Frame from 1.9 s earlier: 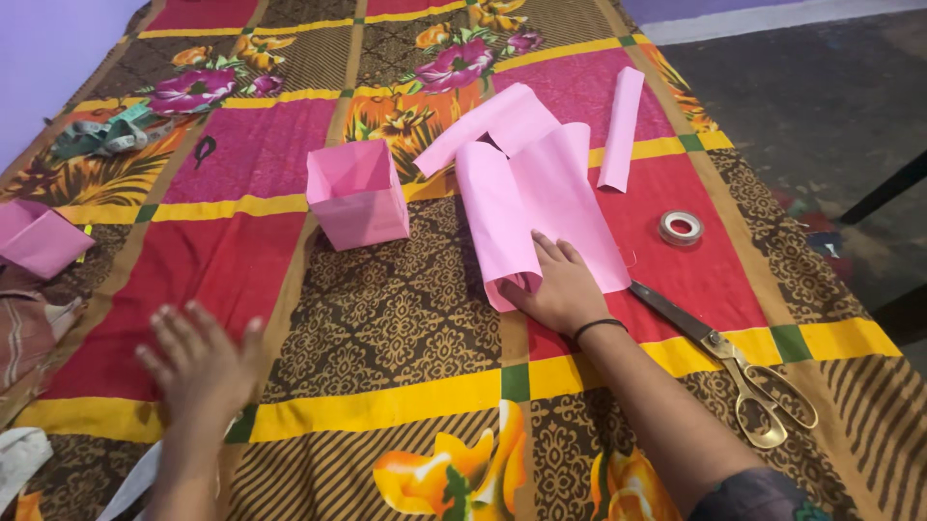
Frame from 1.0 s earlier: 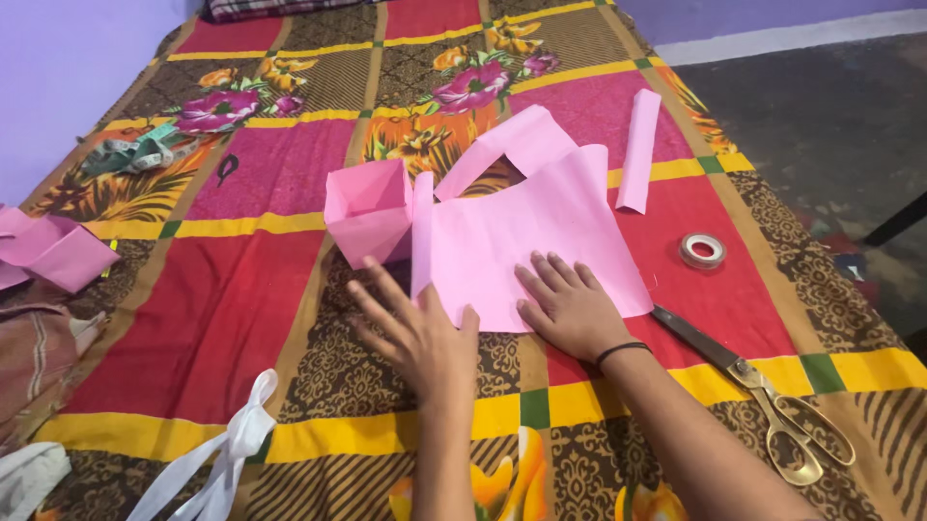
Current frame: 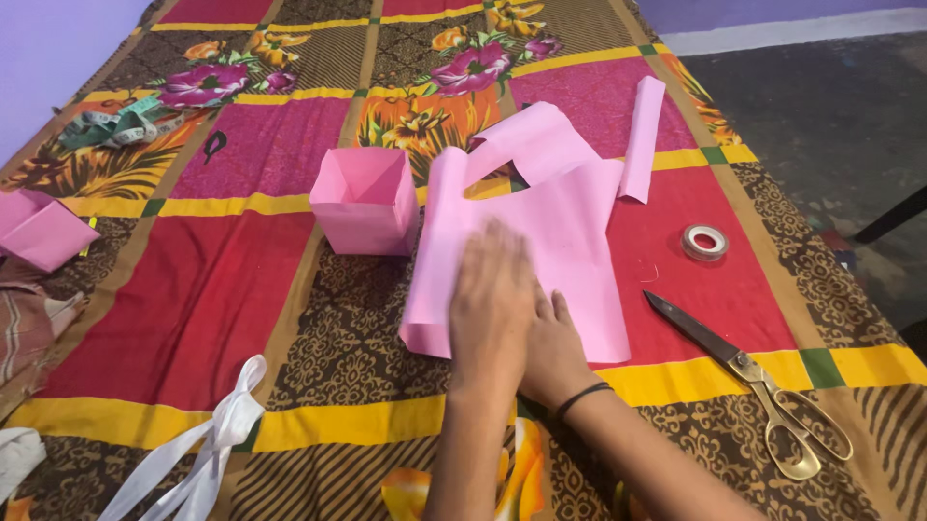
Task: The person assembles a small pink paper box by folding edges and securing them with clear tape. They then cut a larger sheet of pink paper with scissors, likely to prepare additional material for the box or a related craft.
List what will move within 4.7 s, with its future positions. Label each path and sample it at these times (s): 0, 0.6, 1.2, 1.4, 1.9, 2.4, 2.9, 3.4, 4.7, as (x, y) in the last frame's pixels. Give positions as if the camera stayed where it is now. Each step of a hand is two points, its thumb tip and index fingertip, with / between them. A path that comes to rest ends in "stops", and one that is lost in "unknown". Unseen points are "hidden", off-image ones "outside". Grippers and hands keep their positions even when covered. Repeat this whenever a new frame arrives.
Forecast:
large pink paper sheet: (529, 232) (523, 252) (538, 239) (540, 243) (531, 245) (526, 246) (530, 252) (530, 250) (528, 245)
scissors with gold handles: (746, 368) (746, 368) (746, 368) (761, 372) (753, 369) (751, 357) (702, 496) (705, 492) (698, 473)
left hand: (511, 280)/(504, 233) (572, 346)/(520, 282) (582, 342)/(600, 303) (595, 348)/(607, 309) (605, 363)/(603, 312) (592, 353)/(607, 317) (578, 361)/(620, 336) (596, 383)/(611, 334) (602, 385)/(612, 331)
right hand: (494, 347)/(499, 294) (564, 274)/(562, 236) (780, 438)/(806, 422) (785, 442)/(809, 429) (800, 435)/(808, 419) (786, 387)/(798, 420) (780, 485)/(766, 512) (763, 509)/outside (742, 520)/outside

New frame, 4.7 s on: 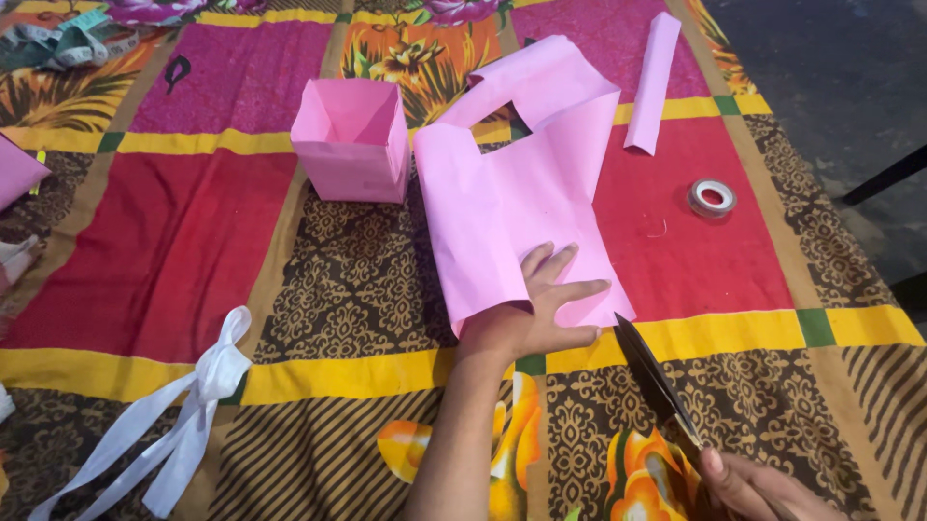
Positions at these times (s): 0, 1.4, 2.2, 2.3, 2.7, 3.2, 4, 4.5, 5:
large pink paper sheet: (521, 191) (518, 189) (518, 189) (520, 188) (518, 173) (524, 168) (512, 166) (510, 156) (507, 159)
scissors with gold handles: (681, 423) (677, 421) (679, 423) (680, 423) (665, 390) (633, 265) (625, 261) (604, 352) (604, 351)
left hand: (593, 338)/(606, 284) (588, 339)/(603, 286) (590, 336)/(604, 284) (589, 335)/(603, 284) (589, 317)/(598, 265) (573, 284)/(582, 235) (554, 268)/(555, 236) stops
right hand: (712, 463)/(710, 477) (692, 457)/(687, 489) (701, 451)/(700, 492) (702, 448)/(703, 492) (682, 421)/(695, 477) (640, 288)/(641, 326) (621, 280)/(627, 322) (621, 360)/(623, 436) (621, 349)/(630, 429)

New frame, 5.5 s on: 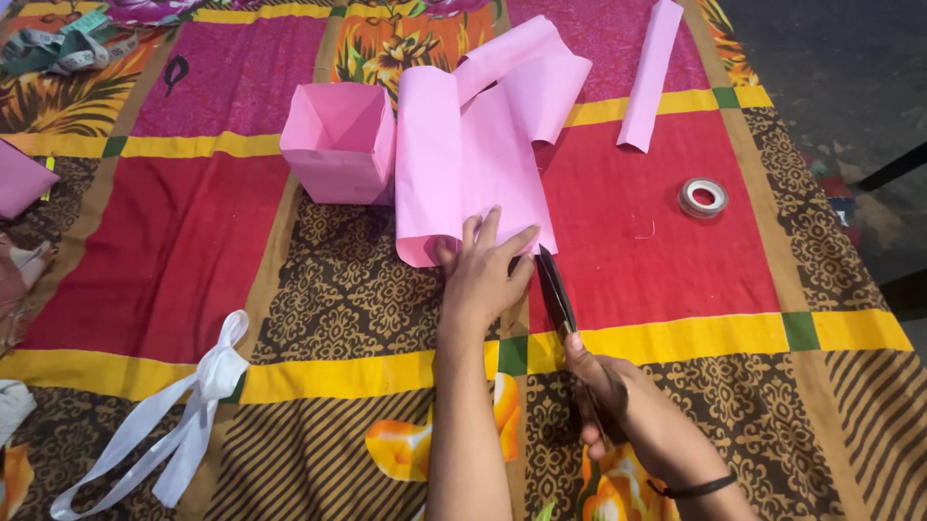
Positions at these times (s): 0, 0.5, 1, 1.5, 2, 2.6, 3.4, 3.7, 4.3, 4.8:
large pink paper sheet: (485, 148) (484, 148) (484, 151) (483, 172) (483, 171) (492, 168) (497, 173) stops
scissors with gold handles: (568, 330) (564, 329) (563, 319) (564, 314) (564, 306) (579, 310) (534, 364) (529, 364) (522, 353) (519, 353)
left hand: (531, 261)/(536, 228) (531, 260)/(521, 219) (531, 257)/(519, 220) (531, 255)/(522, 220) (532, 250)/(523, 215) (510, 242)/(521, 203) (478, 274)/(473, 251) (485, 274)/(481, 261) (487, 273)/(484, 268) (486, 278)/(484, 269)
right hand: (574, 340)/(584, 409) (563, 339)/(578, 403) (568, 330)/(577, 398) (561, 322)/(573, 388) (565, 313)/(583, 384) (592, 311)/(608, 387) (546, 369)/(565, 459) (541, 364)/(557, 452) (528, 362)/(543, 438) (518, 364)/(538, 435)

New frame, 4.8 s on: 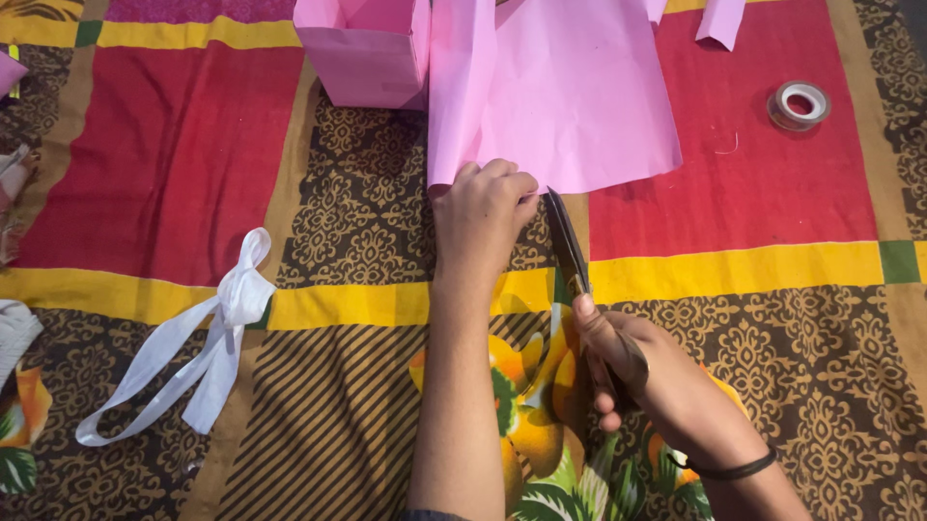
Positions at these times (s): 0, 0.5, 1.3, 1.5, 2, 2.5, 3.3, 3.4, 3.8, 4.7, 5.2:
large pink paper sheet: (556, 74) (556, 73) (554, 75) (548, 80) (567, 65) (585, 85) (581, 93) (579, 95) (581, 95) (578, 104) (581, 90)
scissors with gold handles: (577, 284) (577, 276) (572, 269) (579, 281) (604, 314) (631, 330) (627, 305) (625, 306) (618, 302) (619, 306) (619, 287)
left hand: (533, 199)/(531, 188) (533, 195)/(531, 193) (531, 198)/(528, 194) (505, 206)/(506, 177) (525, 186)/(524, 189) (562, 221)/(552, 209) (564, 211)/(552, 220) stops
right hand: (577, 296)/(593, 370) (581, 285)/(594, 368) (570, 278)/(587, 360) (585, 292)/(605, 373) (632, 330)/(636, 420) (659, 345)/(668, 429) (635, 324)/(651, 383) (636, 326)/(651, 383) (619, 319)/(637, 376) (611, 320)/(641, 390) (616, 300)/(638, 375)

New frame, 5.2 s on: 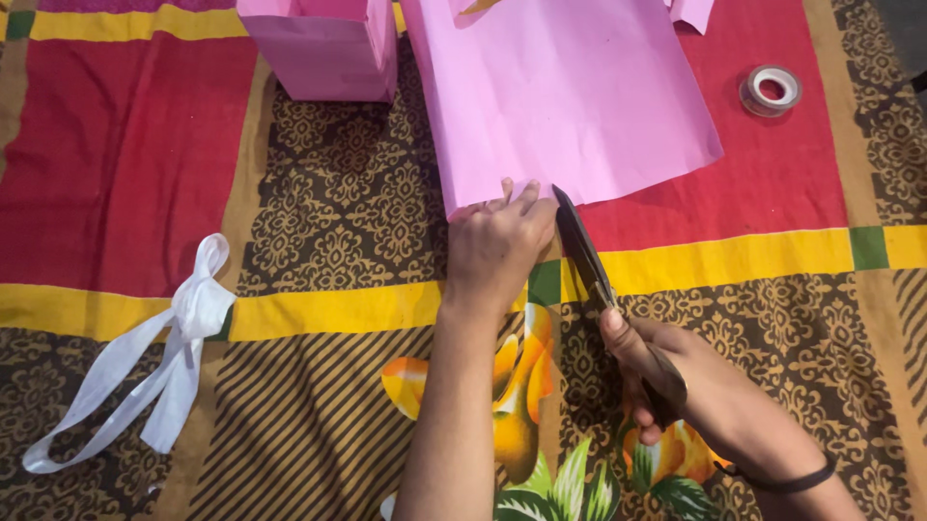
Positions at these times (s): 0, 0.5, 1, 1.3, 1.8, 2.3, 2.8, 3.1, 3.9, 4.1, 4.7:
large pink paper sheet: (561, 81) (558, 87) (565, 120) (562, 135) (562, 129) (562, 117) (562, 114) (560, 110) (557, 107) stops
scissors with gold handles: (604, 294) (600, 283) (599, 278) (593, 275) (594, 265) (589, 252) (587, 243) (586, 237) (580, 236) (576, 224) (571, 208)
left hand: (547, 211)/(538, 216) (549, 210)/(538, 215) (548, 213)/(540, 221) (549, 213)/(541, 217) (549, 212)/(540, 220) (546, 212)/(539, 217) (548, 209)/(540, 216) (551, 233)/(539, 216) (539, 209)/(533, 215) stops
right hand: (601, 309)/(625, 385) (601, 297)/(620, 370) (600, 288)/(625, 367) (591, 286)/(616, 361) (591, 273)/(628, 351) (591, 258)/(627, 339) (591, 252)/(623, 331) (592, 246)/(612, 318) (578, 244)/(601, 314) (581, 232)/(596, 308) (572, 215)/(575, 285)

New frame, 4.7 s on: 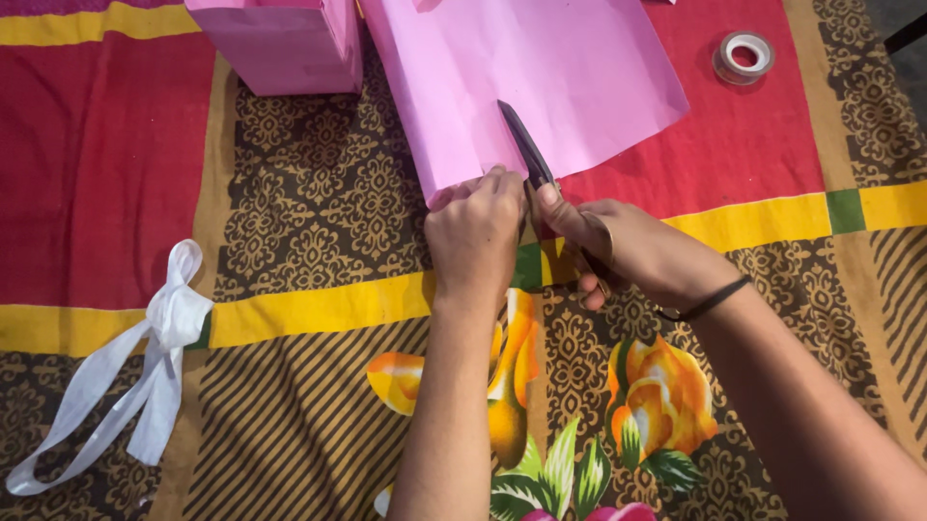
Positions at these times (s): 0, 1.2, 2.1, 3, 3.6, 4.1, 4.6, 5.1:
large pink paper sheet: (523, 75) (516, 71) (515, 67) (515, 66) (524, 60) (507, 58) (513, 47) (504, 75)
scissors with gold handles: (546, 185) (539, 167) (533, 153) (519, 132) (544, 163) (708, 203) (714, 241) (743, 242)
left hand: (516, 185)/(511, 188) (507, 181)/(504, 194) (511, 183)/(505, 193) (506, 184)/(503, 193) (531, 175)/(498, 182) (569, 204)/(558, 134) (631, 144)/(590, 102) (652, 194)/(619, 117)
right hand: (547, 193)/(555, 264) (536, 173)/(558, 246) (525, 158)/(566, 228) (513, 139)/(558, 222) (543, 166)/(563, 235) (741, 201)/(756, 282) (749, 254)/(756, 322) (814, 235)/(771, 299)

